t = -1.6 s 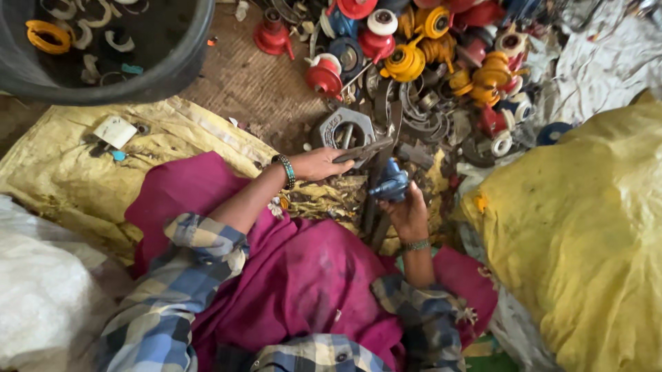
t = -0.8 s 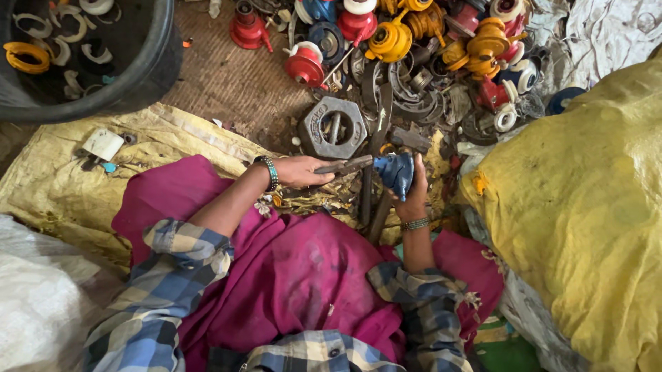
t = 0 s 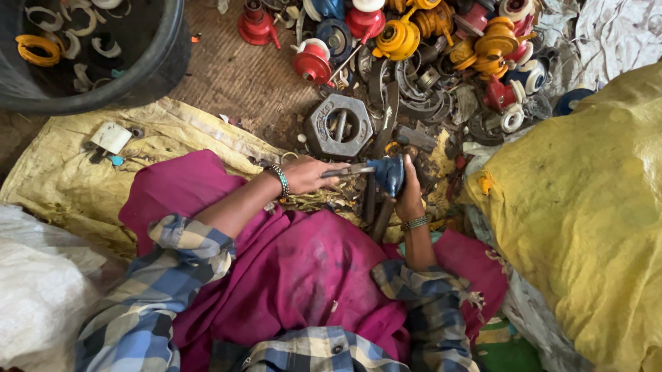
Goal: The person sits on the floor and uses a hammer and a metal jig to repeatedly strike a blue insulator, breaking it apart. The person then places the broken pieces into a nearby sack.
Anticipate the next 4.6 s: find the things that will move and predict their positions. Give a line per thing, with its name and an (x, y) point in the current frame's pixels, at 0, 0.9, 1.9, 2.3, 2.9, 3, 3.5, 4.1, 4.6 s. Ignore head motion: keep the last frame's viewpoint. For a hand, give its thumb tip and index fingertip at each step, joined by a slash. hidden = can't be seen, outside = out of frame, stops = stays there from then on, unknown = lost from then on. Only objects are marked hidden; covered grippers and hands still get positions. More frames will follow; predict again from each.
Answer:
blue insulator: (388, 174) (389, 170) (356, 102) (356, 88) (357, 92) (356, 91) (353, 112) (349, 109) (346, 110)
metal pliers: (346, 172) (349, 169) (324, 105) (325, 95) (326, 102) (325, 101) (326, 110) (321, 107) (319, 108)
wooden-handled hammer: (388, 206) (388, 206) (404, 169) (408, 175) (467, 123) (398, 131) (593, 137) (451, 174) (376, 164)
left hand: (338, 183)/(348, 167) (342, 177)/(326, 175) (305, 117)/(300, 116) (306, 104)/(303, 100) (305, 112)/(304, 111) (309, 114)/(305, 110) (306, 120)/(305, 120) (300, 120)/(299, 119) (297, 122)/(298, 123)
right hand: (410, 157)/(387, 164) (414, 161)/(390, 159) (405, 169)/(398, 171) (402, 167)/(404, 162) (433, 132)/(488, 113) (391, 145)/(419, 121) (519, 142)/(599, 133) (436, 188)/(456, 172) (386, 176)/(401, 159)

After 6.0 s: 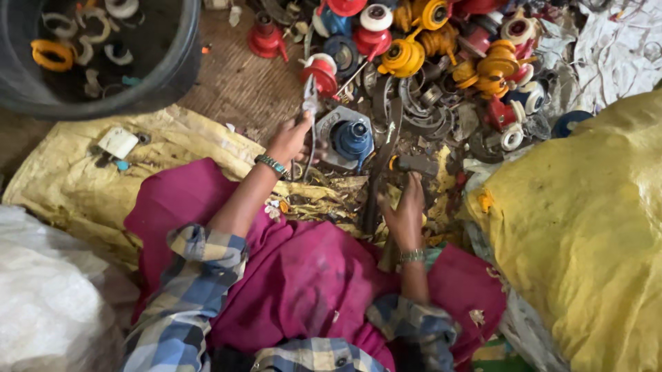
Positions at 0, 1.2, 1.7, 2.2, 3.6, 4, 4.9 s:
blue insulator: (353, 139) (402, 175) (389, 180) (387, 183) (363, 107) (362, 110) (361, 122)
metal pliers: (309, 119) (361, 164) (351, 179) (349, 180) (324, 121) stops
wooden-handled hammer: (402, 207) (394, 234) (394, 234) (394, 234) (397, 200) (403, 195) (491, 179)
left hand: (309, 114)/(317, 123) (353, 173)/(356, 174) (342, 192)/(348, 177) (339, 192)/(349, 176) (315, 141)/(302, 139) (311, 133)/(300, 131) (297, 125)/(296, 128)
right hand: (378, 200)/(412, 176) (393, 184)/(417, 160) (385, 193)/(400, 162) (389, 199)/(395, 166) (393, 196)/(401, 189) (400, 188)/(395, 188) (440, 195)/(477, 182)

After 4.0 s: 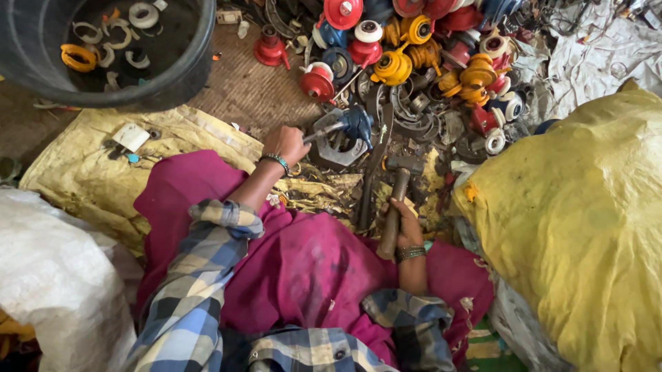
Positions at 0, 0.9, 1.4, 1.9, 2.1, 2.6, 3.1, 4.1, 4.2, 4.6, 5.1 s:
blue insulator: (357, 124) (354, 135) (354, 134) (357, 136) (354, 133) (353, 138) (351, 136) stops
wooden-handled hammer: (396, 203) (473, 174) (396, 176) (510, 151) (397, 180) (570, 194) (538, 167) (572, 180) (549, 173) (401, 208) (396, 212)
left hand: (309, 145)/(299, 143) (296, 137)/(295, 141) (302, 134)/(301, 137) (302, 139)/(300, 144) (304, 126)/(302, 131) (302, 138)/(299, 144) (301, 132)/(299, 136) (305, 132)/(303, 136) (305, 134)/(304, 137) (304, 137)/(297, 141) (311, 140)/(301, 148)
right hand: (394, 199)/(389, 199) (430, 196)/(463, 183) (393, 191)/(402, 179) (443, 170)/(466, 159) (391, 194)/(403, 181) (538, 178)/(554, 171) (478, 199)/(495, 183) (520, 192)/(567, 180) (505, 185)/(538, 176) (399, 211)/(399, 211) (389, 217)/(391, 215)

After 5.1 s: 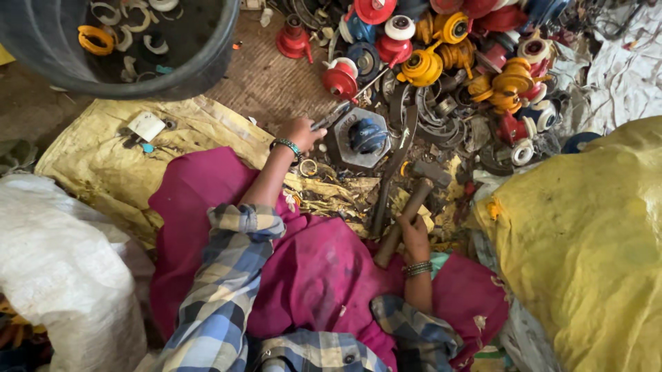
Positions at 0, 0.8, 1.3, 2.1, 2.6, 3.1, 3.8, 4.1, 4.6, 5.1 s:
blue insulator: (365, 135) (365, 135) (365, 135) (365, 135) (400, 162) (417, 183) (416, 182) (406, 188) (403, 187) (412, 155)
metal pliers: (330, 118) (374, 133) (378, 120) (383, 103) (381, 113) (374, 176) (368, 174) (360, 181) (361, 180) (366, 155)
left hand: (327, 132)/(316, 139) (361, 126)/(381, 116) (390, 73)/(344, 46) (385, 112)/(376, 125) (374, 134)/(380, 135) (362, 189)/(368, 192) (357, 187)/(370, 166) (348, 190)/(364, 171) (347, 188)/(347, 179) (353, 166)/(341, 162)
right hand: (400, 216)/(402, 214) (425, 150)/(410, 142) (367, 96)/(355, 66) (407, 131)/(441, 119) (414, 178)/(418, 149) (417, 202)/(430, 167) (392, 207)/(434, 169) (387, 212)/(415, 173) (384, 207)/(415, 170) (406, 196)/(442, 163)

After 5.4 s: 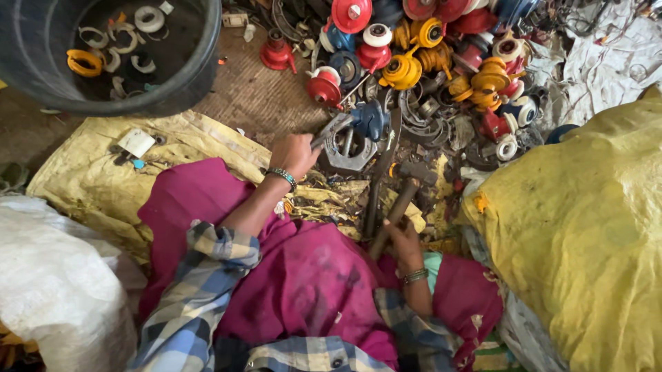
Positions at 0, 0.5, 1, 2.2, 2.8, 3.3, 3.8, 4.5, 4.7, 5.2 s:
blue insulator: (369, 120) (366, 116) (371, 119) (341, 97) (341, 97) (312, 133) (303, 131) (304, 130) (304, 130) (316, 127)
metal pliers: (330, 130) (331, 128) (330, 127) (327, 134) (323, 165) (318, 195) stops
wooden-handled hammer: (398, 210) (403, 204) (542, 170) (389, 182) (415, 207) (393, 215) stops
left hand: (324, 147)/(311, 147) (321, 139)/(311, 139) (318, 134)/(316, 135) (316, 138)/(316, 134) (323, 176)/(312, 163) (317, 146)/(309, 116) (313, 142)/(303, 107) (311, 143)/(304, 110) (311, 143)/(304, 111) (324, 139)/(317, 106)
right hand: (390, 217)/(398, 209) (395, 206)/(392, 208) (486, 195)/(517, 183) (383, 189)/(388, 185) (411, 206)/(405, 209) (430, 232)/(452, 211) (538, 174)/(586, 135) (385, 203)/(398, 187) (383, 205)/(396, 190) (386, 199)/(398, 182)

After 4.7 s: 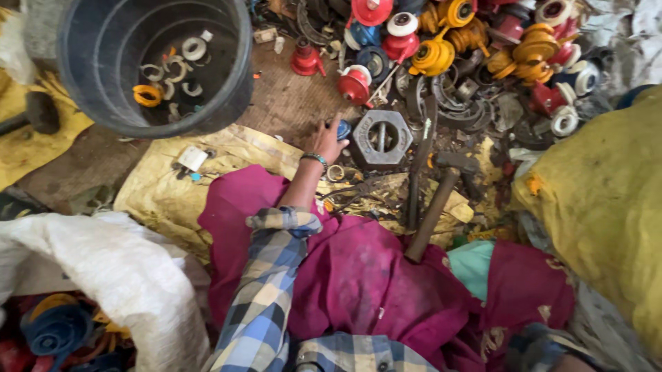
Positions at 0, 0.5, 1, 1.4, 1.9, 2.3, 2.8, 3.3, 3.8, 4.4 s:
blue insulator: (340, 130) (351, 126) (356, 126) (354, 124) (350, 125) (353, 123) (357, 140) (356, 138) (356, 127) (370, 132)
wooden-handled hammer: (437, 206) (437, 206) (437, 206) (437, 206) (437, 206) (437, 206) (432, 213) (431, 214) (441, 204) (432, 183)
left hand: (348, 142)/(339, 112) (361, 137)/(351, 105) (366, 135)/(353, 104) (364, 134)/(353, 105) (361, 136)/(350, 107) (364, 124)/(350, 111) (345, 125)/(340, 127) (358, 167)/(359, 111) (365, 149)/(348, 108) (370, 158)/(355, 108)
right hand: (427, 197)/(440, 180) (430, 191)/(442, 172) (427, 189)/(438, 169) (436, 182)/(448, 162) (450, 192)/(466, 169) (502, 202)/(540, 174) (422, 208)/(438, 186) (433, 202)/(444, 192) (447, 187)/(437, 189) (417, 194)/(436, 173)

